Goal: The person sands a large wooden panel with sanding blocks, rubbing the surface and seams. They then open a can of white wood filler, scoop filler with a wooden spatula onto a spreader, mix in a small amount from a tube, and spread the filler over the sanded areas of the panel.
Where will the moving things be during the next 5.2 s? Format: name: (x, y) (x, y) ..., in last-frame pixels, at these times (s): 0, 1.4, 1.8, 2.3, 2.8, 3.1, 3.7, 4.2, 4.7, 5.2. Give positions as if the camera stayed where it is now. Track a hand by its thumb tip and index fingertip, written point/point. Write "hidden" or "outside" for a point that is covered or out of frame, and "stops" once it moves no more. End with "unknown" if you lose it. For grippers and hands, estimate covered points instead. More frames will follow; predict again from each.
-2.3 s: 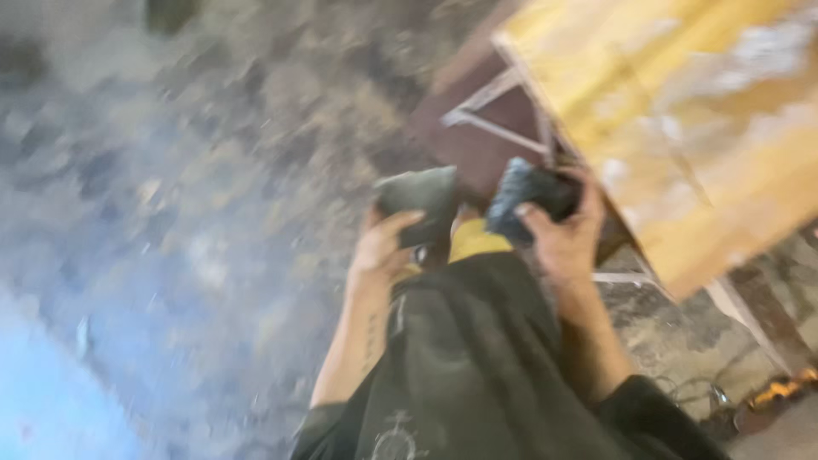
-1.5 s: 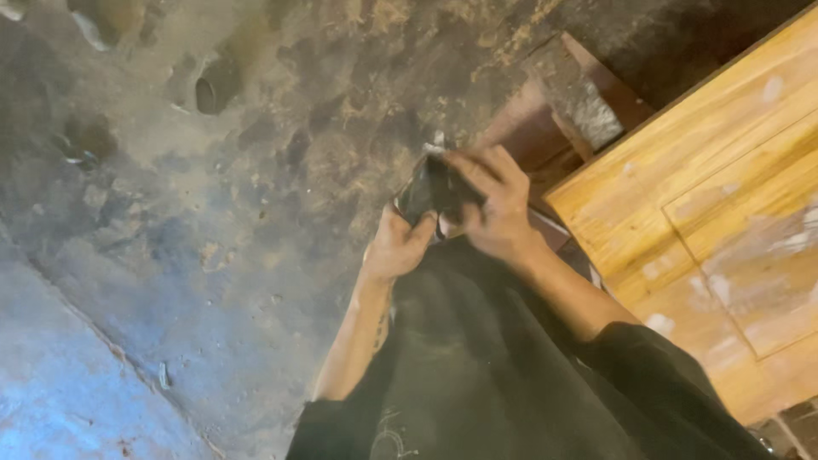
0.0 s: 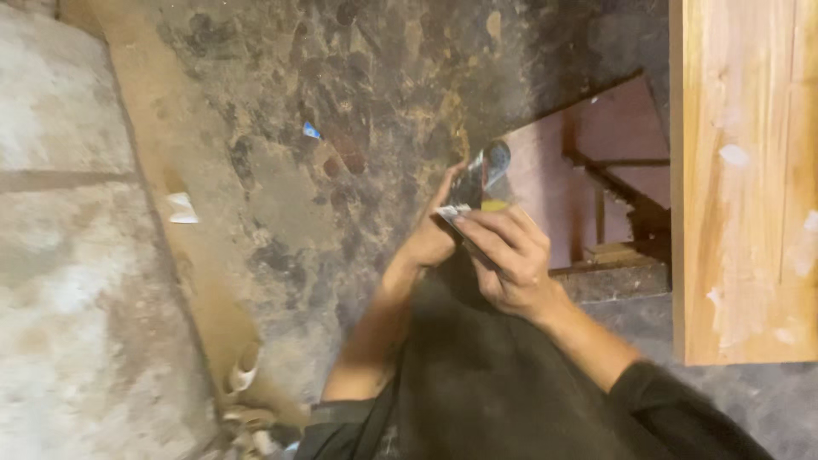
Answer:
gray metal spreader blade: (465, 187) (588, 6) (594, 41) (664, 35) (621, 71) (683, 49) (601, 95) outside outside (638, 16)
gray metal spreader blade: (458, 227) hidden (676, 119) (649, 79) (570, 124) (533, 94) (561, 173) (682, 143) (626, 120) (664, 87)
left hand: (477, 218)/(467, 162) (554, 31)/(606, 17) (588, 52)/(624, 33) (652, 64)/(666, 40) (591, 94)/(616, 80) (646, 71)/(675, 59) (560, 76)/(641, 97) outside outside (611, 24)/(669, 33)
right hand: (473, 232)/(468, 215) outside (686, 120)/(698, 123) (673, 76)/(664, 80) (598, 121)/(593, 118) (563, 92)/(574, 97) (571, 164)/(600, 167) (661, 142)/(680, 135) (634, 114)/(647, 115) (657, 86)/(671, 98)

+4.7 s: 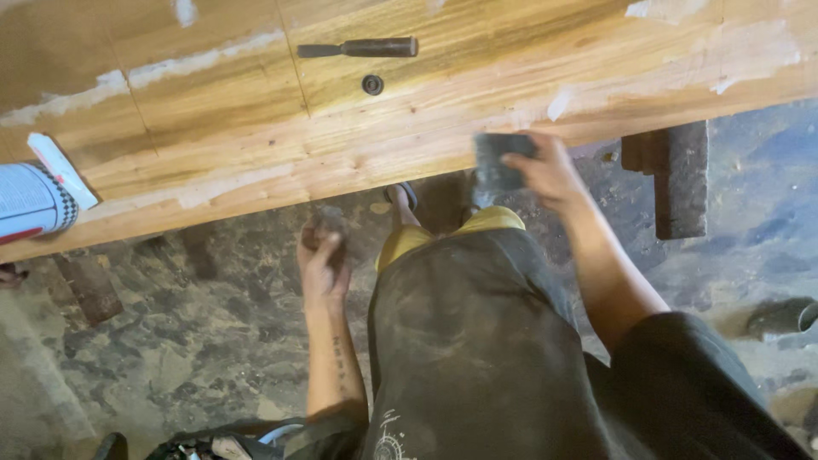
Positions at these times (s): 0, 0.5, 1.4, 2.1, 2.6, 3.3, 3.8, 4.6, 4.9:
gray metal spreader blade: (329, 234) (436, 199) (461, 201) (456, 171) (443, 199) (408, 173) (404, 165) (395, 184) (411, 162)
gray metal spreader blade: (502, 162) (498, 181) (529, 235) (521, 171) (514, 123) (476, 209) (411, 232) hidden hidden
left hand: (334, 238)/(322, 212) (444, 224)/(445, 166) (440, 233)/(461, 147) (464, 221)/(468, 149) (445, 228)/(442, 151) (442, 208)/(417, 116) (419, 190)/(400, 118) (415, 218)/(386, 149) (441, 194)/(386, 120)
right hand: (499, 159)/(497, 141) (498, 191)/(507, 171) (553, 247)/(543, 229) (465, 225)/(451, 211) (505, 140)/(502, 107) (477, 177)/(464, 187) (438, 259)/(442, 244) (432, 179)/(401, 167) (429, 193)/(408, 189)

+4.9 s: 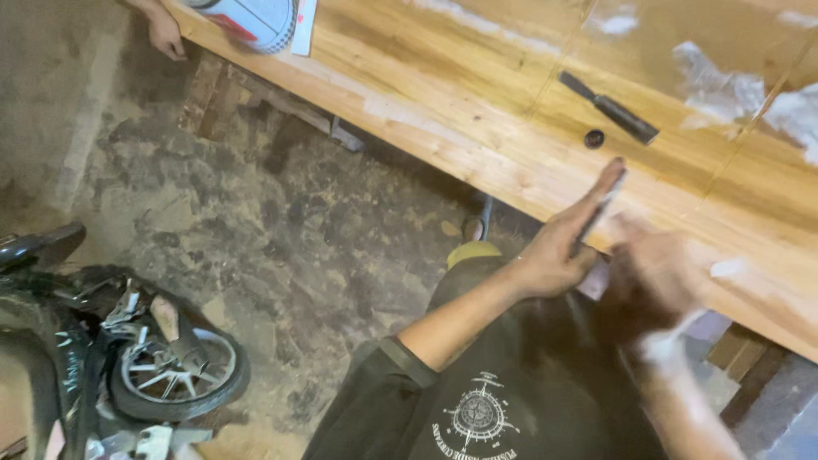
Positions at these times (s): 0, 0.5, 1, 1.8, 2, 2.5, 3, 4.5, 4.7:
gray metal spreader blade: (598, 213) (578, 205) (578, 196) (529, 222) (575, 261) (564, 254) (575, 273) (581, 275) (584, 273)
gray metal spreader blade: hidden (550, 238) (590, 229) (651, 217) (644, 213) (596, 276) (654, 303) (667, 305) (612, 274)
left hand: (593, 255)/(617, 169) (571, 239)/(601, 173) (560, 233)/(603, 162) (543, 241)/(557, 205) (585, 293)/(597, 252) (588, 295)/(579, 244) (552, 318)/(595, 245) (563, 297)/(593, 268) (585, 310)/(640, 263)
right hand: (618, 246)/(611, 230) (579, 256)/(570, 242) (580, 244)/(579, 227) (675, 229)/(679, 217) (663, 217)/(664, 210) (610, 271)/(604, 257) (668, 294)/(678, 258) (677, 324)/(689, 307) (632, 294)/(629, 280)

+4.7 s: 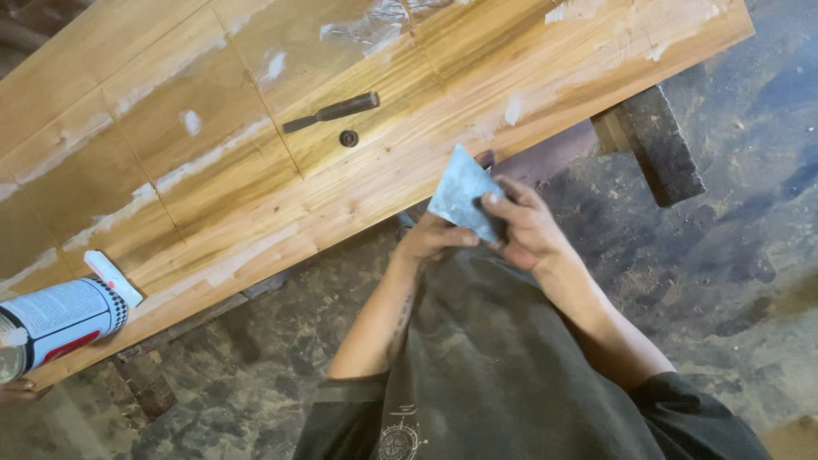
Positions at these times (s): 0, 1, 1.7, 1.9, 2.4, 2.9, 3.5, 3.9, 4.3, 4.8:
gray metal spreader blade: (459, 211) (450, 188) (452, 171) (430, 172) (406, 217) (388, 196) (441, 198) (425, 194) (378, 195) (424, 245)
gray metal spreader blade: (468, 195) (447, 224) (465, 193) (469, 186) (479, 170) (448, 178) (478, 137) (449, 204) (387, 193) (434, 260)
blue can of wood filler: (58, 323) (58, 323) (58, 323) (58, 323) (58, 323) (58, 323) (58, 323) (58, 323) (58, 323) (110, 300)
round metal can lid: (10, 345) (10, 345) (10, 345) (10, 345) (10, 345) (10, 345) (10, 345) (10, 345) (10, 345) (69, 317)
wooden spatula stick: (12, 339) (12, 339) (12, 339) (12, 339) (12, 339) (12, 339) (12, 339) (12, 339) (12, 339) (62, 321)
white tube with red print: (114, 279) (114, 279) (114, 279) (114, 279) (114, 279) (114, 279) (114, 279) (114, 279) (114, 279) (138, 252)
left hand: (474, 242)/(475, 167) (463, 225)/(449, 157) (458, 214)/(454, 138) (445, 200)/(430, 142) (383, 191)/(380, 163) (376, 213)/(399, 143) (442, 220)/(431, 176) (397, 195)/(395, 188) (118, 344)/(127, 332) (34, 335)/(59, 301)
right hand: (491, 193)/(483, 184) (473, 237)/(479, 235) (458, 177)/(448, 172) (440, 217)/(420, 215) (474, 172)/(472, 155) (453, 178)/(439, 156) (475, 143)/(466, 131) (444, 200)/(437, 190) (374, 194)/(381, 160) (428, 255)/(437, 234)

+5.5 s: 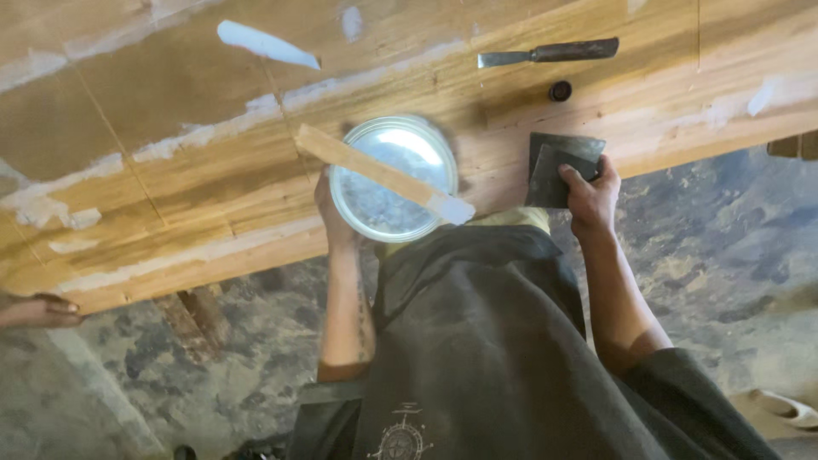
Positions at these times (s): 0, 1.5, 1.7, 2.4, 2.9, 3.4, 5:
gray metal spreader blade: (560, 151) (562, 121) (546, 121) (524, 129) (530, 145) (538, 142) hidden
gray metal spreader blade: (562, 178) (564, 148) (549, 153) (538, 156) (567, 155) (594, 148) (594, 148)
round metal can lid: (391, 180) (420, 164) (424, 160) (413, 164) (361, 153) (259, 207) (304, 224)
wooden spatula stick: (383, 174) (415, 154) (417, 148) (405, 152) (350, 148) (261, 202) hidden
left hand: (331, 158)/(347, 145) (354, 161)/(348, 162) (365, 160)/(357, 158) (361, 164)/(353, 163) (298, 177)/(294, 166) (252, 232)/(243, 220) (248, 271)/(239, 255)
right hand: (560, 159)/(575, 141) (590, 122)/(569, 107) (570, 120)/(551, 103) (547, 133)/(564, 121) (597, 136)/(603, 135) (496, 187)/(534, 129) (249, 256)/(246, 242)

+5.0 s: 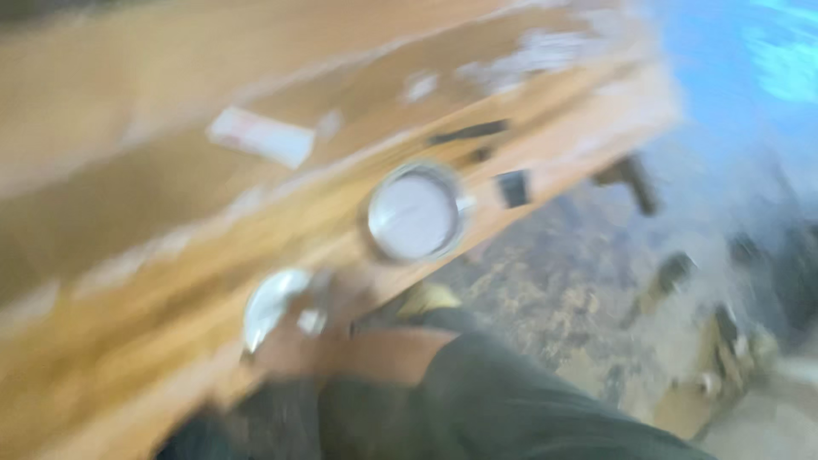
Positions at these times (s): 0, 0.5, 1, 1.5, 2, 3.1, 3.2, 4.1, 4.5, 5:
gray metal spreader blade: hidden hidden hidden (292, 265) (309, 269) (311, 318) (317, 326) (369, 350) (386, 336) (322, 310)
wooden spatula stick: hidden hidden (399, 143) (463, 193) (425, 201) (378, 214) (379, 213) (406, 214) (412, 222) (433, 216)
right hand: (236, 369)/(227, 356) (312, 307)/(287, 284) (432, 238)/(429, 187) (508, 208)/(501, 200) (463, 193)/(460, 194) (406, 210)/(411, 215) (405, 211)/(410, 215) (448, 204)/(441, 210) (439, 210)/(415, 218) (471, 213)/(459, 198)

